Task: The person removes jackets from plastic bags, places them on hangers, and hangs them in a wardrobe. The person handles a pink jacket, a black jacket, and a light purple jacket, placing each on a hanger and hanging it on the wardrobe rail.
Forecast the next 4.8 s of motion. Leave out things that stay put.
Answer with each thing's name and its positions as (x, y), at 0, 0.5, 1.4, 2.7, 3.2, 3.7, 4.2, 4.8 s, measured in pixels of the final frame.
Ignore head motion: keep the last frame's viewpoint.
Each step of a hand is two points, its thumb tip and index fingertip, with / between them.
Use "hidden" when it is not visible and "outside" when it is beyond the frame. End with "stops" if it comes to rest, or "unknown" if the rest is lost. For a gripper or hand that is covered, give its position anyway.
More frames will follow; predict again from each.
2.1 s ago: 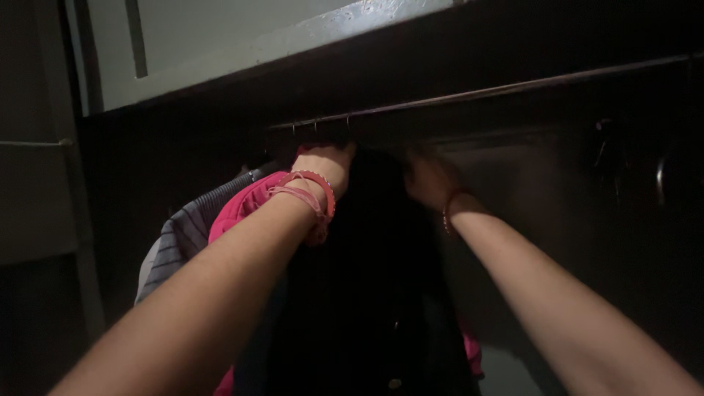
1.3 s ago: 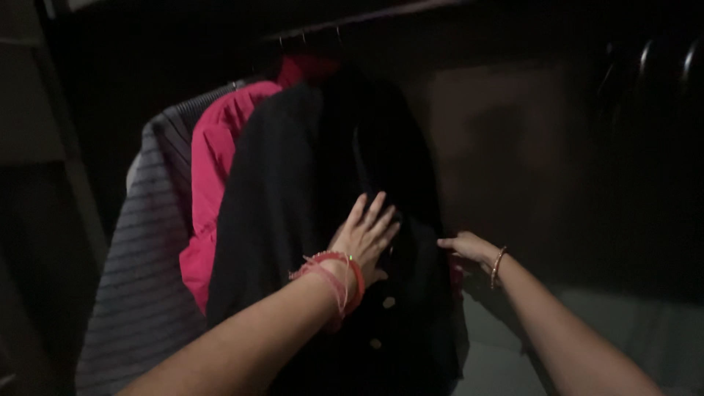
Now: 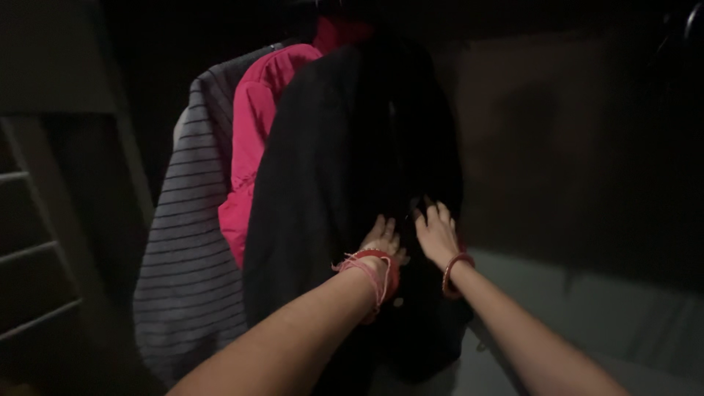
black jacket: (357, 209) (374, 195) stops
left hand: (385, 278)/(406, 248) (347, 220)/(356, 197) outside unknown
right hand: (419, 216)/(428, 205) (369, 163)/(379, 132) outside unknown

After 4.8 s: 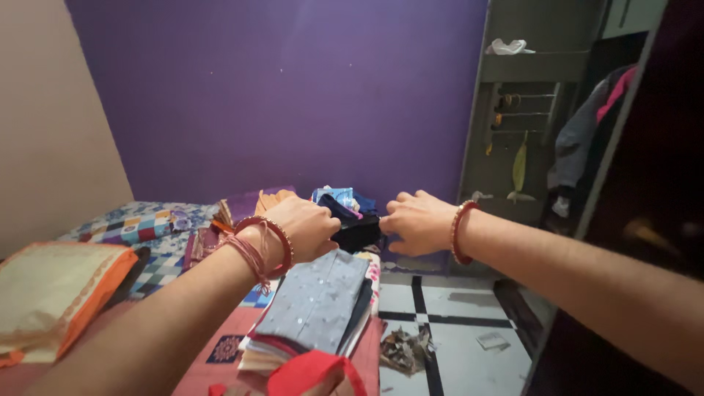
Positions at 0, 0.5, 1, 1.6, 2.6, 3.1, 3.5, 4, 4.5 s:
left hand: (333, 248)/(319, 237) (314, 312)/(295, 293) outside outside outside outside outside outside outside
right hand: (396, 250)/(396, 235) (416, 316)/(411, 285) outside/(409, 395) outside/(71, 359) outside outside outside outside outside

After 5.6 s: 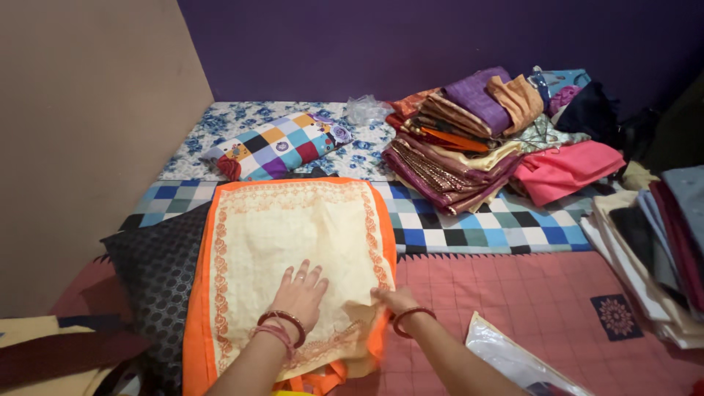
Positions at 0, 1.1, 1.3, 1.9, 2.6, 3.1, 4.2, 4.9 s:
cream and orange tote bag: (295, 275) (314, 275) (317, 279) (315, 275) (314, 281) (313, 282) (301, 276) (316, 265)
light purple jacket on white hanger: hidden hidden hidden hidden hidden (353, 331) (322, 320) (386, 331)
left hand: (312, 300)/(324, 279) (285, 205)/(286, 201) (289, 208)/(292, 203) (312, 219)/(309, 221) (365, 317)/(345, 267) (334, 286)/(340, 274) (304, 263)/(308, 243) (357, 266)/(360, 259)
right hand: (374, 291)/(381, 301) (384, 221)/(390, 228) (388, 224)/(395, 226) (396, 244)/(404, 247) (399, 277)/(397, 270) (392, 301)/(394, 299) (351, 291)/(355, 292) (440, 299)/(426, 292)

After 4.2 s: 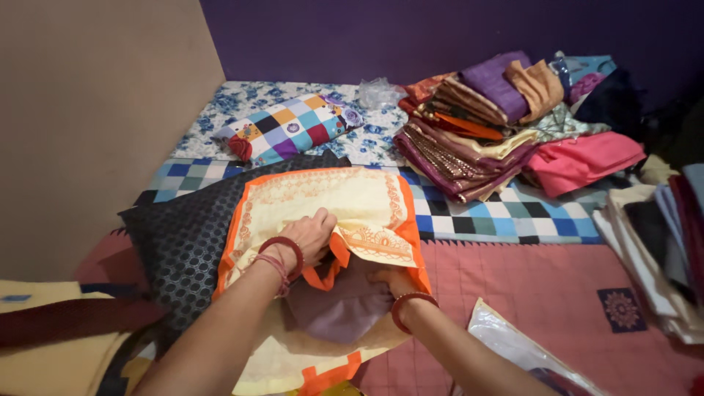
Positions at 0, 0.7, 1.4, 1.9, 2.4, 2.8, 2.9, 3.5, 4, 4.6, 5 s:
cream and orange tote bag: (319, 259) (342, 249) (402, 256) (341, 299) (336, 313) stops
light purple jacket on white hanger: (341, 303) (413, 315) outside outside (516, 325) (585, 327) (584, 323) outside (533, 395) outside outside
left hand: (325, 245)/(329, 224) (379, 249)/(382, 242) (408, 237)/(396, 232) (394, 191)/(375, 201) (394, 247)/(413, 285) (429, 242)/(415, 258) (441, 234)/(428, 245) (502, 299)/(472, 298) (490, 305)/(475, 299) (459, 343)/(465, 330) (458, 344)/(456, 325)
right hand: (370, 275)/(374, 276) (471, 284)/(454, 277) outside outside (667, 353)/(635, 340) (647, 365)/(627, 345) (609, 390)/(581, 373) outside (565, 343)/(560, 341) (537, 348)/(538, 323) (490, 355)/(499, 344)

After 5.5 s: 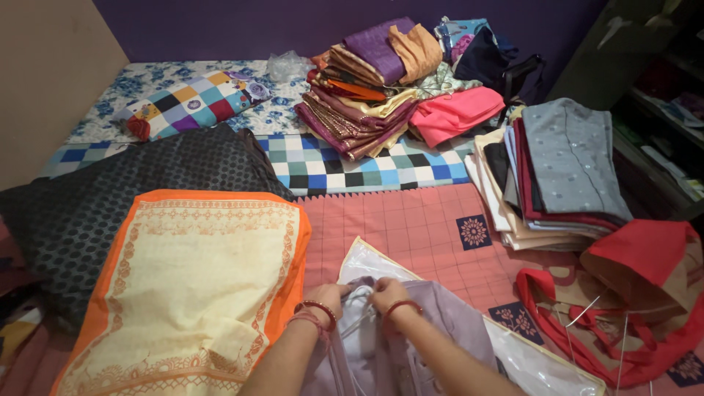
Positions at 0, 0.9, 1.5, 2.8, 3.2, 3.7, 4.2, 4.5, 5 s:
light purple jacket on white hanger: (385, 343) (394, 311) (425, 219) (495, 304) (447, 310) (401, 312) (448, 314) (547, 302) outside
left hand: (331, 304)/(355, 287) (345, 253)/(365, 235) (343, 124)/(335, 100) (335, 106)/(309, 41) (409, 47)/(335, 39) (412, 144)/(327, 124) (485, 169)/(388, 114) (649, 66)/(504, 47) outside
right hand: (368, 296)/(373, 293) (405, 214)/(412, 213) outside outside outside (615, 149)/(604, 106) (668, 192)/(674, 149) outside outside

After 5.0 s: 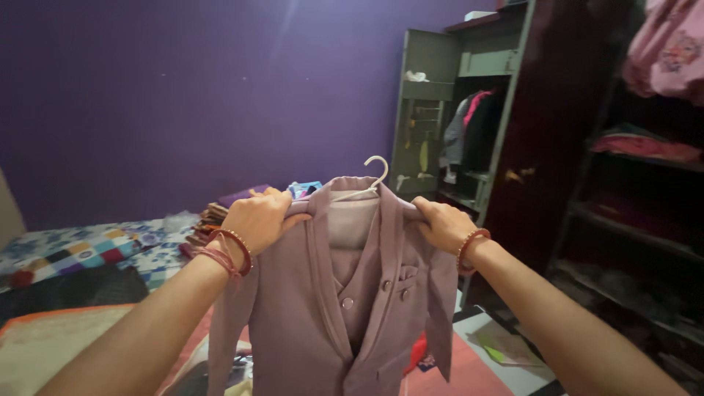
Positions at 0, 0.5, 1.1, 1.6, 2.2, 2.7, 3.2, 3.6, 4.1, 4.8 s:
light purple jacket on white hanger: (336, 297) (404, 285) (460, 231) (493, 212) (492, 191) (448, 169) (415, 162) (406, 149) (404, 136) (416, 123)
left hand: (305, 215)/(282, 205) (380, 204)/(357, 190) (454, 162)/(434, 159) (493, 151)/(478, 146) (474, 148)/(460, 142) (439, 128)/(428, 124) (411, 126)/(403, 123) (396, 120)/(388, 120) (398, 108)/(391, 108) (417, 97)/(411, 97)
right hand: (419, 226)/(416, 207) (489, 223)/(485, 206) (521, 181)/(514, 164) (526, 156)/(516, 156) (501, 138)/(493, 145) (461, 123)/(452, 126) (427, 126)/(420, 128) (415, 117)/(411, 122) (414, 110)/(418, 110) (434, 98)/(439, 97)

